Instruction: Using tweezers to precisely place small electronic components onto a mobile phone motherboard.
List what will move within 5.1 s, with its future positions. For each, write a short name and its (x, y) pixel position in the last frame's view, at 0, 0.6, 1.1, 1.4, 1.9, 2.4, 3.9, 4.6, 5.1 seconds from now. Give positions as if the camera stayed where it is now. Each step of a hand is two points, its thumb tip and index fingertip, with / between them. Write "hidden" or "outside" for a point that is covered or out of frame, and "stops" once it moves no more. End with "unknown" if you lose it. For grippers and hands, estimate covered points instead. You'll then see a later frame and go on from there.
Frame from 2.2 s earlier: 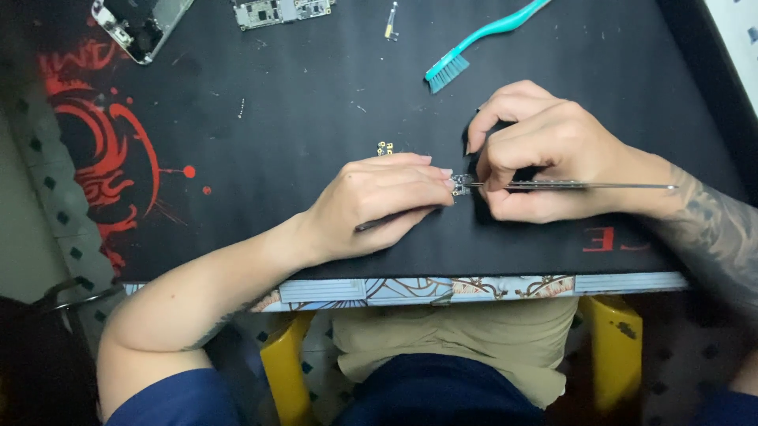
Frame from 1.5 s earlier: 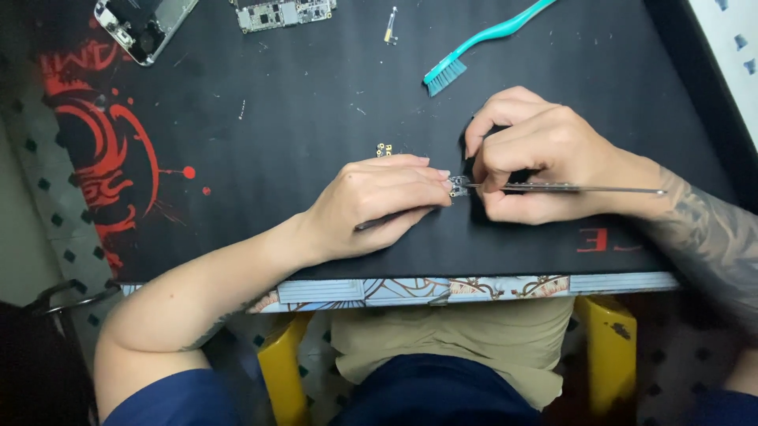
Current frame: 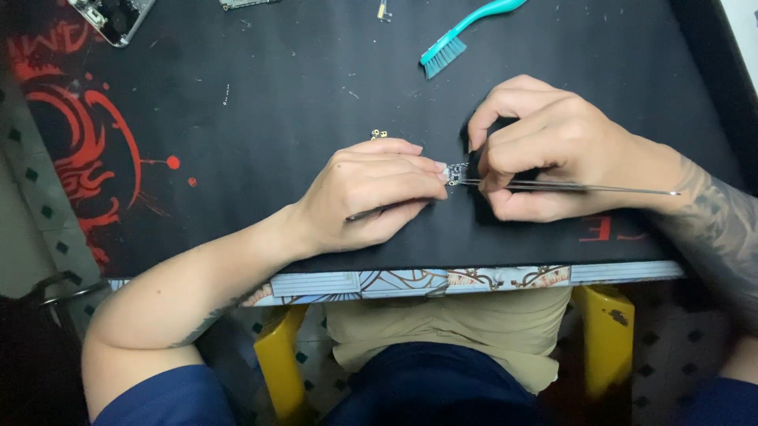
metal tweezers: (566, 187) (548, 234) (560, 196) (562, 196) (562, 202) (564, 204) (519, 168) (562, 191) (558, 195)
right hand: (479, 198)/(512, 200) (469, 194)/(514, 208) (472, 187)/(504, 198) (474, 194)/(507, 199) (475, 196)/(507, 200) (474, 192)/(511, 201) (460, 176)/(457, 151) (481, 205)/(508, 207) (479, 199)/(504, 210)

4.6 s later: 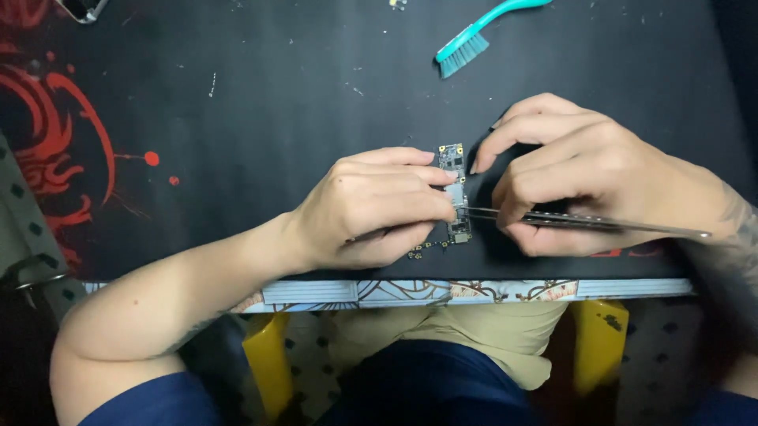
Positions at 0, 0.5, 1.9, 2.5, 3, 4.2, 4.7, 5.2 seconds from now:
metal tweezers: (584, 221) (579, 226) (572, 246) (579, 245) (576, 244) (580, 199) (580, 244) (565, 255)
right hand: (495, 231)/(523, 232) (493, 224)/(518, 235) (494, 242)/(518, 237) (497, 233)/(519, 235) (490, 233)/(515, 234) (497, 158)/(507, 156) (487, 206)/(523, 223) (476, 212)/(533, 226)

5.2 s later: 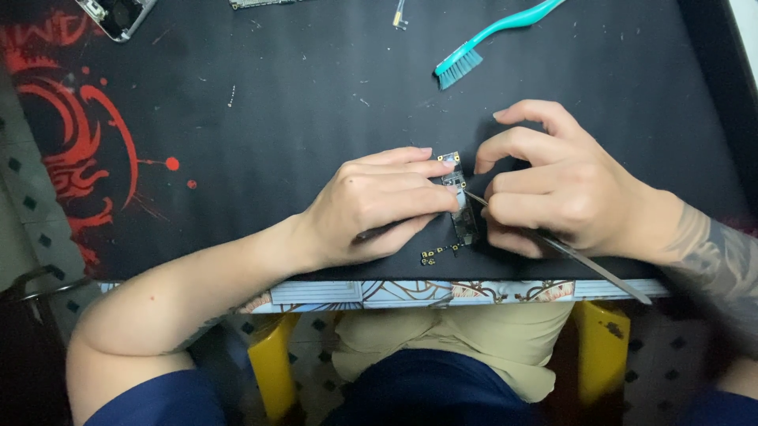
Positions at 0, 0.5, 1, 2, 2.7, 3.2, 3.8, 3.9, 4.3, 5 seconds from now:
metal tweezers: (557, 245) (550, 261) (559, 195) (555, 238) (563, 228) (551, 245) (544, 234) (539, 232) (534, 244) (546, 231)
left hand: (435, 202)/(449, 204) (434, 203)/(450, 205) (437, 201)/(449, 207) (435, 193)/(449, 197) (431, 188)/(449, 193) stops
right hand: (474, 207)/(528, 219) (483, 208)/(519, 233) (514, 147)/(535, 162) (480, 194)/(519, 204) (479, 184)/(507, 201) (469, 214)/(515, 217) (473, 172)/(509, 202) (467, 173)/(506, 202) (464, 181)/(507, 209) (478, 182)/(498, 196)

